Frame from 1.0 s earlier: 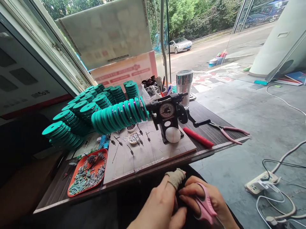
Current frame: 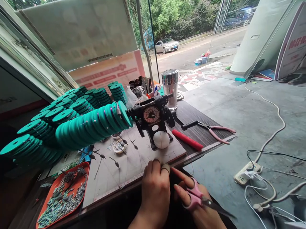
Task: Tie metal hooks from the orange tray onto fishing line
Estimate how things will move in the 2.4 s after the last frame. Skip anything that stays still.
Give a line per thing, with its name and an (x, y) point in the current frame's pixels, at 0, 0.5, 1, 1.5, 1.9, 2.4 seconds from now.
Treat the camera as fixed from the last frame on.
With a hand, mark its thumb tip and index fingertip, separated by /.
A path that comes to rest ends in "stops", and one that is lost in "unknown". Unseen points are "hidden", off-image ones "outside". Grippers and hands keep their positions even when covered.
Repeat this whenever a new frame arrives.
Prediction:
pink-handled scissors: (187, 201) (176, 203) (176, 200) stops
left hand: (161, 172)/(169, 173) (161, 169)/(167, 169) (159, 170)/(165, 166) stops

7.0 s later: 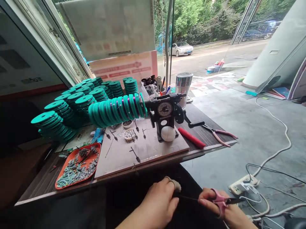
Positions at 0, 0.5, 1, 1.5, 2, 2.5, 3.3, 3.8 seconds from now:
pink-handled scissors: (224, 202) (205, 189) (199, 180) (196, 178) (194, 172) (193, 184) (174, 191) (174, 190)
thin fishing line: (188, 198) (185, 184) (182, 171) (179, 170) (175, 161) (172, 155) (170, 154) (169, 155)
left hand: (177, 200)/(180, 196) (180, 185)/(179, 193) (181, 176)/(187, 172) (177, 172)/(180, 160) (168, 164)/(173, 164) (164, 158)/(169, 162) (163, 158)/(168, 156) (162, 158)/(167, 156)
right hand: (195, 199)/(201, 209) (185, 181)/(189, 191) (184, 170)/(187, 180) (183, 168)/(184, 177) (182, 163)/(179, 166) (174, 170)/(174, 175) (176, 178)/(170, 179) (177, 175)/(173, 181)

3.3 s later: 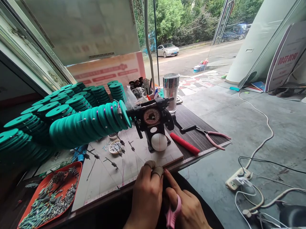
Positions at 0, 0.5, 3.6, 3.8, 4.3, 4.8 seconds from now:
pink-handled scissors: (172, 216) (172, 216) (191, 224) (196, 214) (188, 208) (185, 192)
thin fishing line: (164, 169) (163, 169) (142, 220) (146, 213) (147, 216) (172, 198)
left hand: (157, 176)/(162, 172) (156, 176)/(161, 172) (128, 212)/(129, 216) (128, 216)/(128, 221) (125, 213)/(126, 220) (170, 198)/(174, 197)
right hand: (173, 199)/(167, 200) (173, 195)/(170, 203) outside/(168, 216) (168, 213)/(173, 199) (168, 216)/(175, 204) (172, 203)/(181, 200)

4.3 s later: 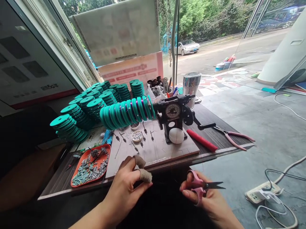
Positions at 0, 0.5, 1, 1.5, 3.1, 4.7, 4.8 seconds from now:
pink-handled scissors: (201, 186) (199, 174) (210, 162) (198, 189) (201, 192) (180, 191) (176, 186)
thin fishing line: (165, 186) (187, 178) (185, 159) (181, 158) (177, 161) (152, 191) (159, 187)
left hand: (148, 180)/(148, 185) (185, 178)/(188, 178) (175, 160)/(178, 164) (173, 159)/(177, 164) (175, 159)/(176, 166) (149, 191)/(148, 195) (156, 187)/(155, 192)
right hand: (183, 189)/(189, 183) (187, 180)/(195, 179) (196, 162)/(196, 158) (181, 179)/(183, 164) (193, 191)/(193, 180) (169, 200)/(171, 191) (164, 192)/(167, 181)

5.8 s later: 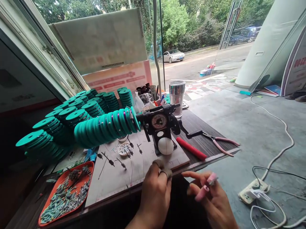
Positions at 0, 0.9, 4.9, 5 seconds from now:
pink-handled scissors: (207, 186) (176, 207) (187, 213) (191, 208)
thin fishing line: (174, 175) (171, 172) outside (169, 207)
left hand: (165, 176)/(170, 179) (161, 175)/(167, 175) outside (162, 219)/(174, 203)
right hand: (191, 183)/(197, 188) (174, 198)/(174, 201) outside/(182, 216) (168, 218)/(185, 207)

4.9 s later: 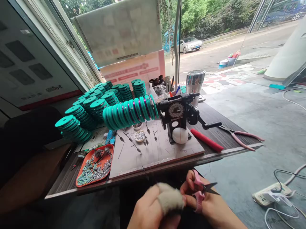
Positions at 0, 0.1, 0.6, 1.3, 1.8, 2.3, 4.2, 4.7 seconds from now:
pink-handled scissors: (201, 190) (205, 187) (219, 166) (191, 188) (192, 186) (192, 187) hidden hidden
thin fishing line: (183, 202) (184, 185) (190, 162) (184, 158) (184, 157) (182, 157) (116, 205) (140, 200)
left hand: (174, 216)/(184, 210) (177, 192)/(188, 181) (180, 165)/(185, 167) (177, 160)/(182, 161) (175, 161)/(180, 160) (173, 160)/(179, 161) (113, 207)/(113, 208) (136, 206)/(138, 192)
right hand: (180, 199)/(195, 193) (183, 192)/(198, 187) (199, 163)/(210, 165) (194, 178)/(189, 183) stops

